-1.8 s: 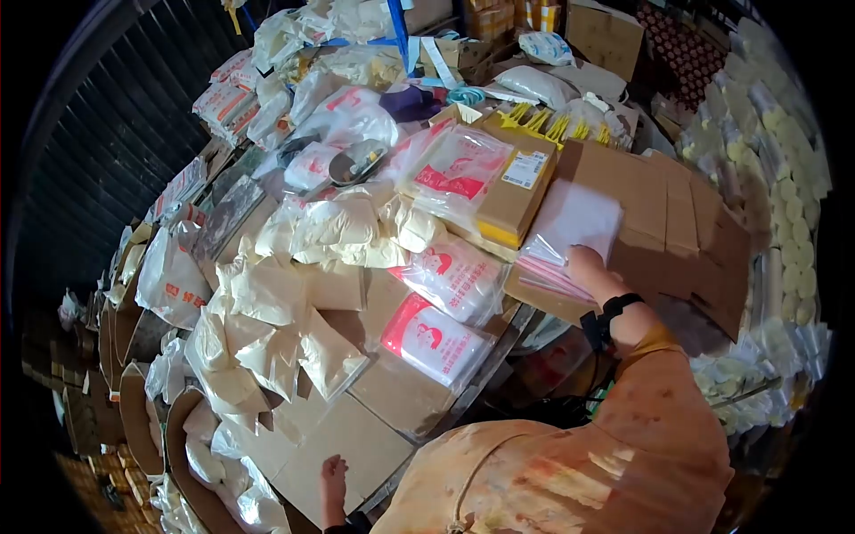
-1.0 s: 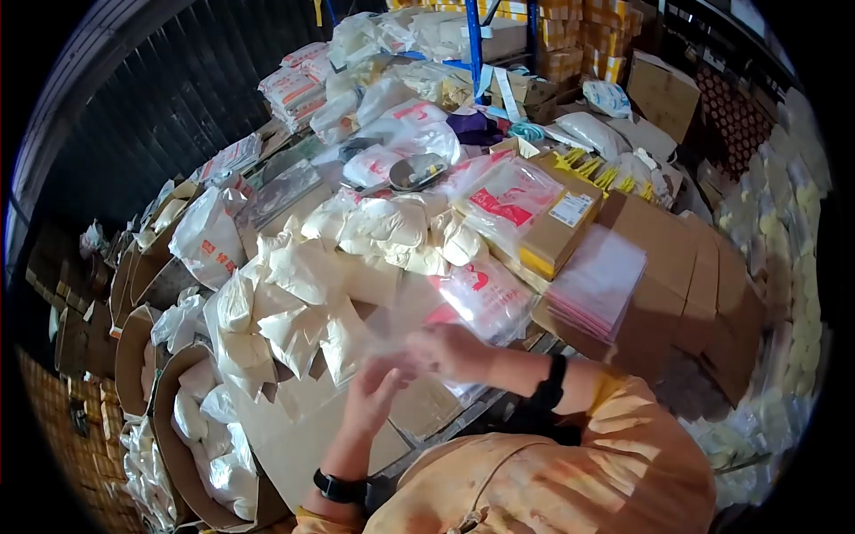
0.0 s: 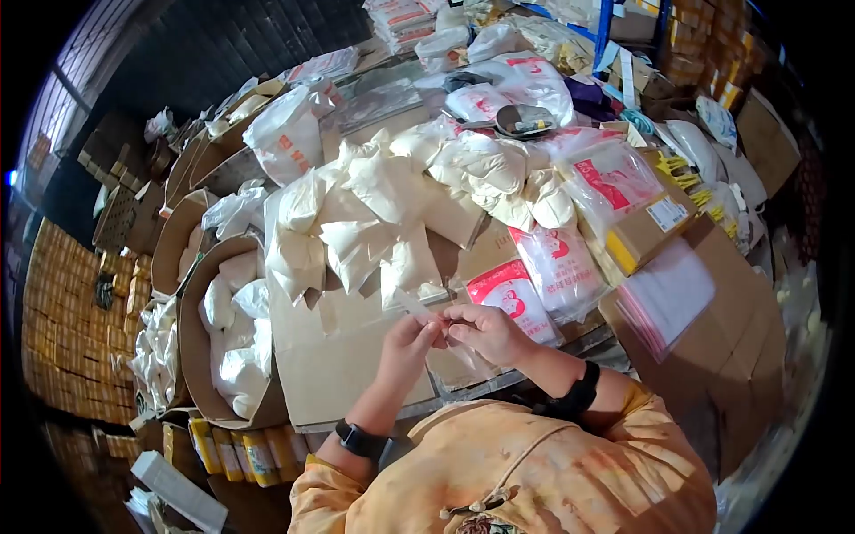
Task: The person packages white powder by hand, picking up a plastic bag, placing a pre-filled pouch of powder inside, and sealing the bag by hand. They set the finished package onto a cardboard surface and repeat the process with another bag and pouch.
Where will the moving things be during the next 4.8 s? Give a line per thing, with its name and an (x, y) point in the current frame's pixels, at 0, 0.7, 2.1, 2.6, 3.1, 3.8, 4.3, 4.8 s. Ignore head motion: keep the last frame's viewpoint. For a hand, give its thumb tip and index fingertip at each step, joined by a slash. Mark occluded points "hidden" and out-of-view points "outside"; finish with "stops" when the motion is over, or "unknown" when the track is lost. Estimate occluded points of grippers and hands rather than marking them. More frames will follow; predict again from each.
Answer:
clear zip bag with red seal line: (441, 327) (426, 327) (298, 400) (304, 411) (323, 387) (330, 350) (365, 328) (380, 348)
pouch of white powder: (297, 260) (297, 260) (290, 262) (284, 277) (376, 326) (374, 313) (384, 332) (404, 349)
left hand: (434, 321)/(441, 327) (433, 332)/(432, 335) (282, 418)/(283, 415) (289, 423)/(291, 423) (302, 394)/(301, 398) (307, 360)/(303, 349) (360, 334)/(356, 319) (391, 355)/(386, 346)
right hand: (451, 330)/(436, 318) (442, 337)/(435, 336) (330, 263)/(331, 270) (300, 265)/(315, 263) (401, 280)/(404, 277) (399, 323)/(402, 309) (428, 349)/(440, 346) (410, 355)/(422, 347)

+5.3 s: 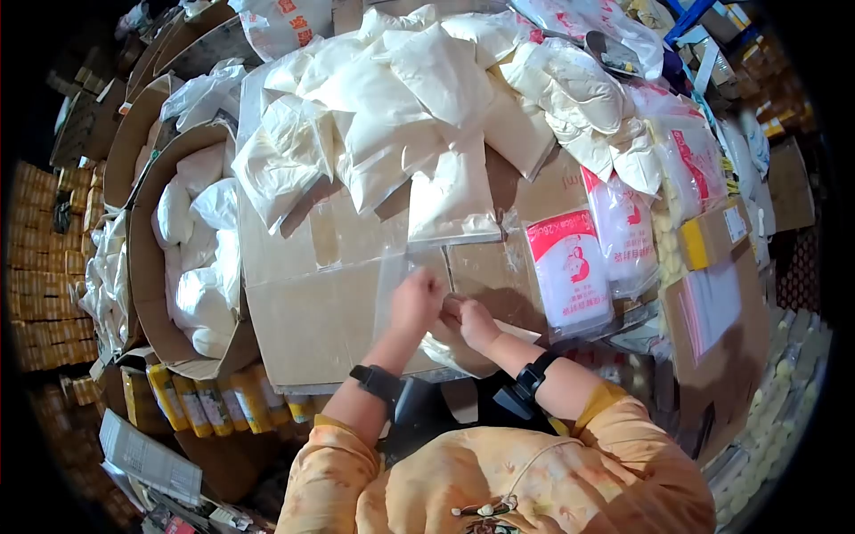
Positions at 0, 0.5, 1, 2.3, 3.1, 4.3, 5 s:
clear zip bag with red seal line: (421, 294) (434, 295) (447, 298) (456, 342) (468, 325) (450, 343) (462, 362)
pouch of white powder: (452, 347) (459, 325) (452, 315) (457, 342) (468, 325) (449, 340) (459, 363)
left hand: (440, 286)/(433, 286) (431, 322)/(428, 314) (418, 305)/(417, 304) (434, 368)/(443, 364) (437, 344)/(433, 347) (446, 382)/(446, 373) (427, 406)/(425, 402)
right hand: (442, 314)/(441, 315) (466, 279)/(471, 275) (473, 284)/(471, 279) (504, 331)/(503, 349) (501, 317)/(505, 305) (491, 365)/(490, 360) (520, 339)/(521, 332)

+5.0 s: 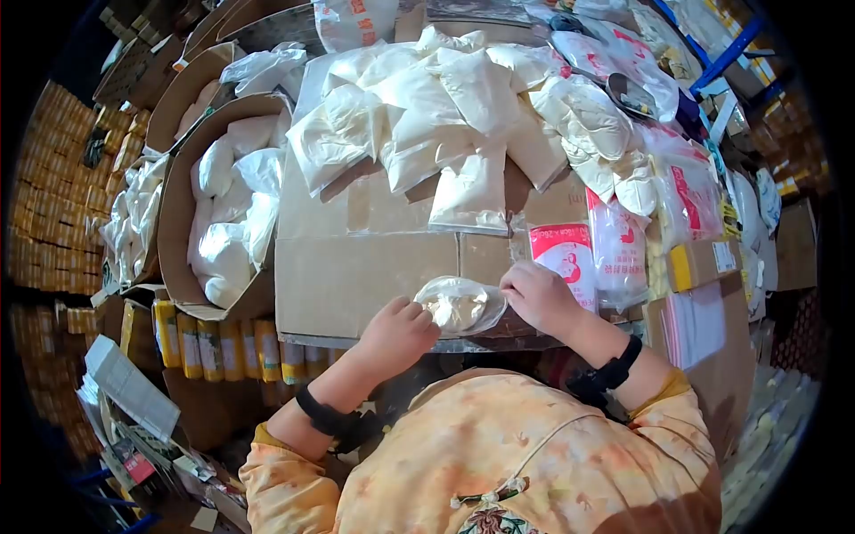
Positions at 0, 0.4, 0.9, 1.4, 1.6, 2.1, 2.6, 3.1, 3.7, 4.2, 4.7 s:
clear zip bag with red seal line: (458, 306) (454, 302) (455, 315) (439, 288) (434, 293) (437, 288) (423, 294) (420, 302) (415, 306) (426, 307) (430, 298)
pouch of white powder: (456, 306) (453, 302) (451, 309) (439, 293) (434, 296) (437, 294) (424, 299) (423, 306) (416, 310) (428, 312) (435, 303)
left hand: (423, 341)/(421, 336) (393, 332)/(400, 315) (446, 339)/(449, 307) (398, 289)/(415, 288) (392, 290)/(409, 296) (401, 288)/(412, 293) (394, 287)/(395, 288) (395, 290)/(397, 290) (389, 293)/(388, 292) stops
right hand: (508, 294)/(509, 289) (522, 286)/(514, 264) (478, 322)/(465, 294) (480, 272)/(467, 281) (482, 275)/(467, 283) (481, 264)/(475, 280) (434, 289)/(430, 269) (393, 291)/(408, 284) (394, 293)/(401, 284) (397, 290)/(403, 286) (438, 279)/(441, 274)

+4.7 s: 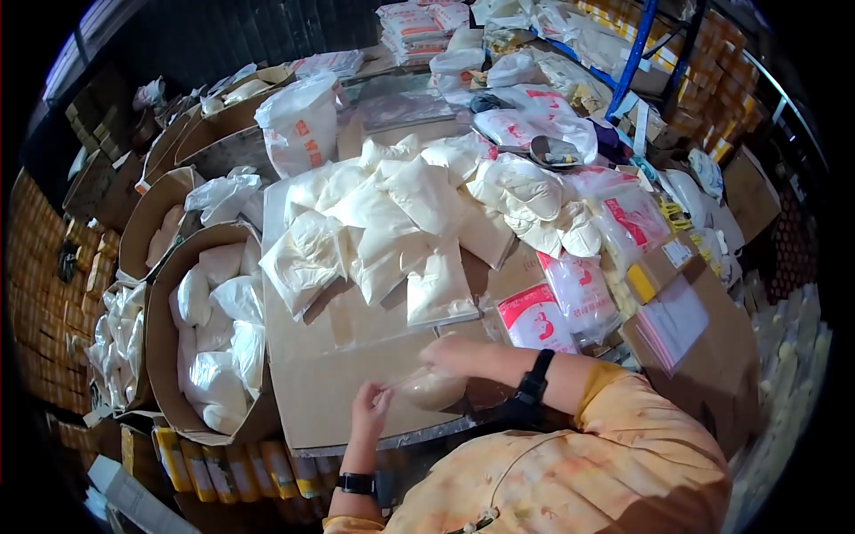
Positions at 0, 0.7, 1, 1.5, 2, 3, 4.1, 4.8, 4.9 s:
clear zip bag with red seal line: (427, 387) (466, 380) (472, 378) (476, 379) (484, 380) (467, 380) (424, 402) (450, 384) (460, 384)
pouch of white powder: (433, 390) (470, 383) (476, 381) (478, 382) (486, 382) (471, 383) (425, 405) (450, 387) (461, 386)
left hand: (390, 391)/(387, 388) (459, 364)/(456, 364) (460, 361)/(456, 359) (460, 362)/(460, 361) (462, 362)/(461, 360) (447, 369)/(446, 366) (397, 398)/(396, 400) (404, 392)/(401, 387) (428, 388)/(426, 378)
right hand: (429, 369)/(432, 365) (475, 359)/(472, 354) (472, 358)/(469, 354) (472, 358)/(470, 354) (476, 357)/(475, 352) (474, 359)/(471, 357) (407, 395)/(405, 391) (481, 354)/(479, 353) (476, 361)/(473, 361)

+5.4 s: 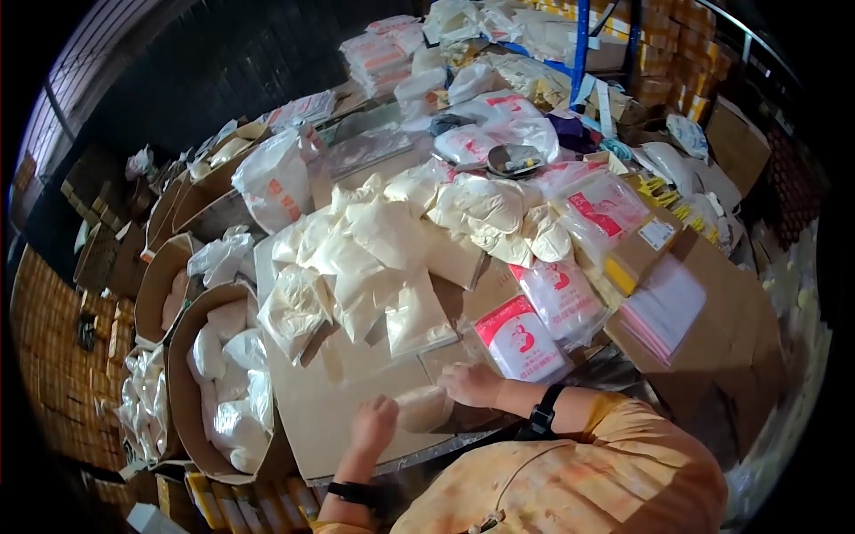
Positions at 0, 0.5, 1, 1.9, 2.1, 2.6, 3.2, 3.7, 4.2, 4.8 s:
clear zip bag with red seal line: (422, 407) (396, 413) (398, 418) (262, 479) (245, 483) (97, 402) (97, 402) hidden hidden hidden
pouch of white powder: (422, 409) (396, 414) (398, 417) (263, 481) (246, 485) (97, 402) (97, 402) hidden hidden hidden
clear zip bag with red seal line: hidden hidden hidden hidden hidden hidden hidden (666, 301) (672, 300) (534, 338)
left hand: (393, 413)/(394, 413) (375, 424)/(367, 432) (407, 441)/(391, 413) (305, 480)/(314, 473) (289, 486)/(300, 479) (168, 429)/(165, 426) (321, 510)/(323, 509) (360, 461)/(360, 456) (388, 437)/(386, 432) (489, 369)/(493, 356)
right hand: (450, 388)/(448, 387) (444, 381)/(444, 381) (435, 397)/(425, 380) (361, 428)/(354, 417) (383, 437)/(376, 428) (373, 428)/(369, 421) (394, 430)/(390, 424) (548, 328)/(550, 329) (665, 320)/(666, 318) (534, 340)/(533, 342)

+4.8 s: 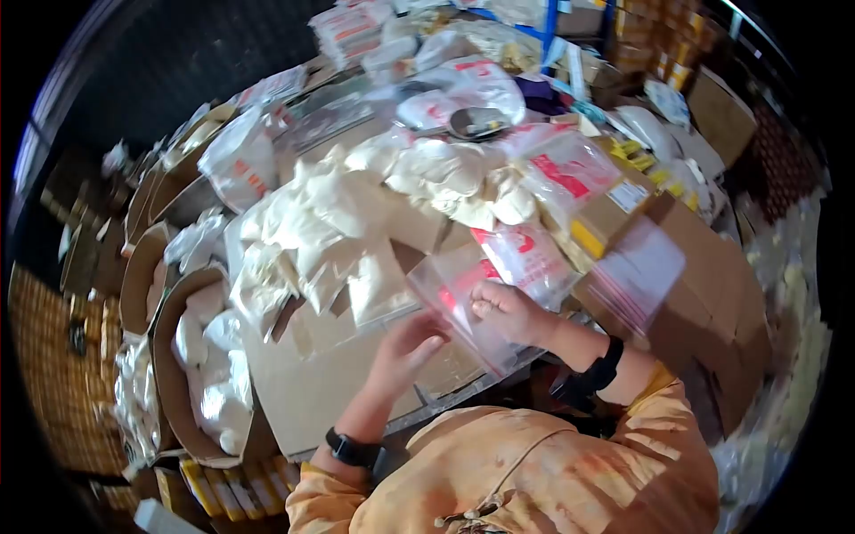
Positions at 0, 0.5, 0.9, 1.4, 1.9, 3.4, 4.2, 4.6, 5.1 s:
clear zip bag with red seal line: (470, 304) (359, 357) (359, 366) (369, 364) (330, 367) (224, 398) (276, 377) (311, 350) (331, 365)
pouch of white powder: (263, 280) (263, 280) (263, 280) (263, 280) (263, 280) (336, 362) (349, 359) (351, 363) (366, 377)
left hand: (432, 337)/(438, 324) (371, 355)/(375, 357) (367, 359)/(375, 357) (384, 360)/(389, 366) (332, 397)/(330, 407) (245, 419)/(242, 420) (288, 385)/(286, 387) (333, 364)/(330, 364) (346, 373)/(343, 372)
right hand: (480, 306)/(480, 308) (390, 367)/(380, 358) (387, 373)/(376, 362) (390, 362)/(392, 359) (361, 333)/(369, 332) (333, 345)/(337, 350) (358, 366)/(371, 367) (386, 379)/(402, 379) (375, 384)/(390, 381)

